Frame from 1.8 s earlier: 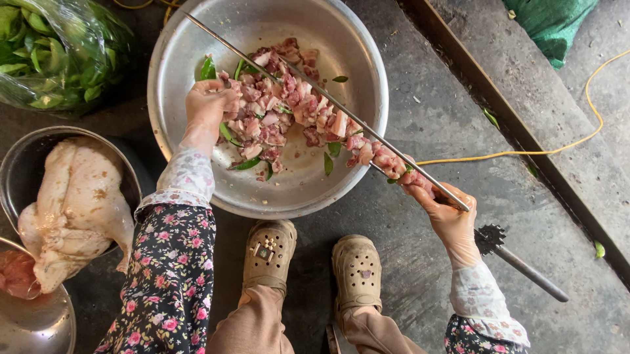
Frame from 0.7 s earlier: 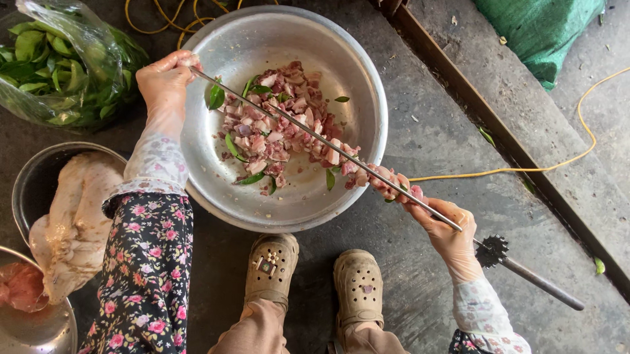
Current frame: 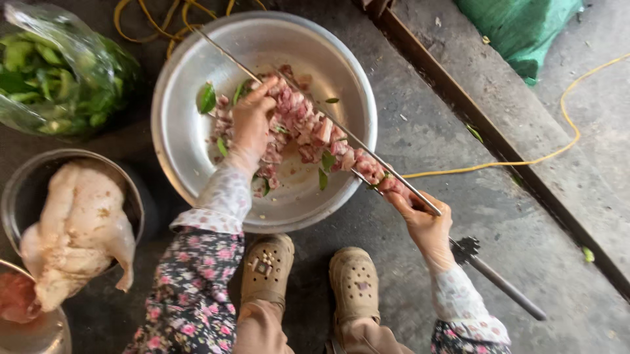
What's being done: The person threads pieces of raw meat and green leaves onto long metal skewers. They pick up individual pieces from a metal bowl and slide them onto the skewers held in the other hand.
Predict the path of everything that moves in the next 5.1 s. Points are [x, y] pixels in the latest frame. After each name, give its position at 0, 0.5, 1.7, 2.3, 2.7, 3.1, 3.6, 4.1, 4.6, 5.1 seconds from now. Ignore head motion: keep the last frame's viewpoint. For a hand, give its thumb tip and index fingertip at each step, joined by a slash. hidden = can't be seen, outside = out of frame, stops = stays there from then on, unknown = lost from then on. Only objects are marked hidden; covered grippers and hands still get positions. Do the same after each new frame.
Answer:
long pronged metal skewer with meat: [349, 155] [369, 125] [346, 107] [308, 125] [303, 134] [317, 143] [319, 144] [316, 144] [315, 139] [317, 137]
large metal bowl: [264, 122] [264, 122] [264, 122] [264, 122] [264, 122] [278, 129] stops
raw meat piece: [273, 86] [292, 36] [260, 18] [219, 54] [215, 70] [228, 81] [225, 81] [225, 82] [226, 79] [229, 78]
raw meat piece: hidden hidden hidden hidden hidden hidden hidden hidden [243, 151] [237, 133]
left hand: [275, 96]/[280, 75] [283, 131]/[271, 107] [297, 139]/[285, 139] [290, 165]/[279, 152] [291, 210]/[280, 208] [311, 225]/[313, 214] [263, 155]/[261, 151] [289, 168]/[290, 167] [246, 155]/[249, 149] [251, 147]/[248, 145]
right hand: [395, 197]/[405, 195] [409, 171]/[415, 174] [387, 141]/[389, 144] [349, 149]/[350, 152] [341, 157]/[342, 157] [353, 169]/[353, 164] [352, 169]/[350, 161] [350, 170]/[350, 161] [356, 167]/[352, 162] [358, 164]/[353, 158]

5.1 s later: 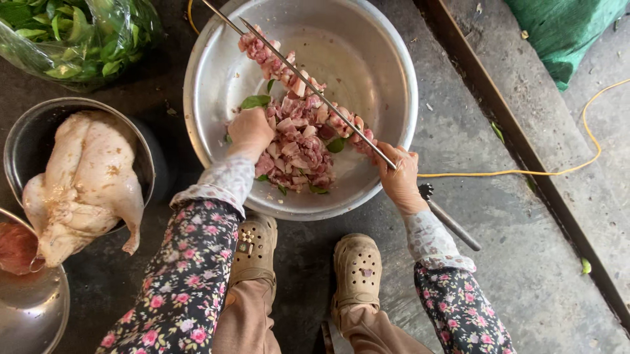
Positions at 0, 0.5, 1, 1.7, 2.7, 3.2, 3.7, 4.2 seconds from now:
raw meat piece: [255, 105] [251, 82] [242, 45] [256, 77] [231, 21] [242, 39] [250, 47] [249, 47]
left hand: [265, 122]/[262, 119] [257, 86]/[255, 71] [228, 12]/[235, 14] [244, 47]/[226, 12] [227, 17]/[228, 7] [240, 30]/[250, 18] [268, 132]/[271, 129] [244, 93]/[249, 87]

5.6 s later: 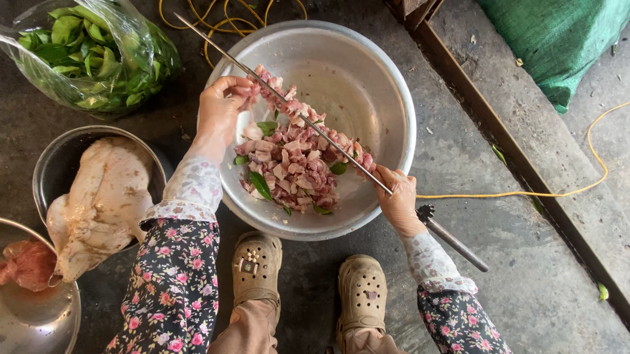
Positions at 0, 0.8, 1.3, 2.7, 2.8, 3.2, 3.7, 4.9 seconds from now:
raw meat piece: [246, 93] [247, 71] [263, 82] [274, 95] stops
green leaf: hidden hidden hidden hidden hidden [271, 124] [258, 115] [249, 70]
raw meat piece: hidden hidden hidden hidden hidden hidden [251, 105] [236, 65]
left hand: [247, 94]/[248, 83] [240, 71]/[247, 55] [269, 122]/[269, 99] [260, 111]/[258, 101] [254, 130]/[263, 127] [262, 141]/[264, 130] [252, 108]/[257, 107] [239, 67]/[239, 61]

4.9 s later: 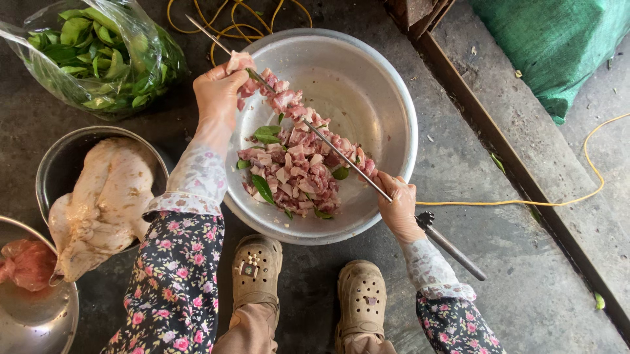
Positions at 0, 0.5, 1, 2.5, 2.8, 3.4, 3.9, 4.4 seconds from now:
green leaf: [255, 76] [259, 84] [263, 92] [263, 88] hidden hidden hidden hidden
raw meat piece: [242, 71] [277, 88] [253, 110] [242, 79] [243, 71] [235, 76] [241, 79] [250, 87]
left hand: [245, 73]/[246, 67] [268, 88]/[271, 74] [253, 90]/[256, 83] [235, 67]/[234, 59] [245, 63]/[242, 55] [232, 61]/[235, 56] [237, 61]/[236, 53] [245, 64]/[255, 60]

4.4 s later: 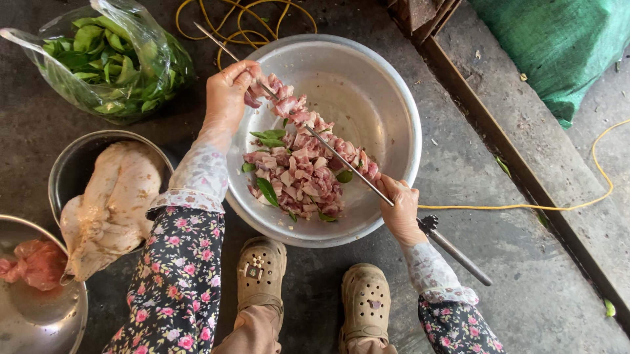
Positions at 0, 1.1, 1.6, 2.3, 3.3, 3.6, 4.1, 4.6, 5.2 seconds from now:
raw meat piece: [255, 92] [274, 90] [273, 84] [280, 93] [276, 87] stops
green leaf: hidden hidden hidden hidden [254, 103] [256, 77] [291, 108] stops
left hand: [251, 70]/[260, 65] [282, 128]/[270, 100] [264, 85]/[265, 76] [273, 93]/[280, 85] [252, 101]/[254, 93] [251, 76]/[250, 67] [286, 123]/[286, 112] [278, 194]/[275, 185] [265, 158]/[264, 156]

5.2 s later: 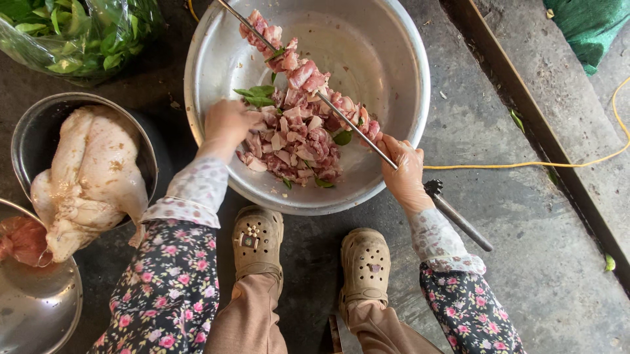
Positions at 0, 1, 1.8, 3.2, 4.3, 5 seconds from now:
raw meat piece: [256, 120] [233, 46] [241, 28] [248, 29] [241, 20] [250, 21]
left hand: [253, 117]/[252, 114] [220, 23]/[226, 19] [236, 17]/outside [241, 16]/[249, 5] [235, 14]/[243, 5] outside/[247, 2]

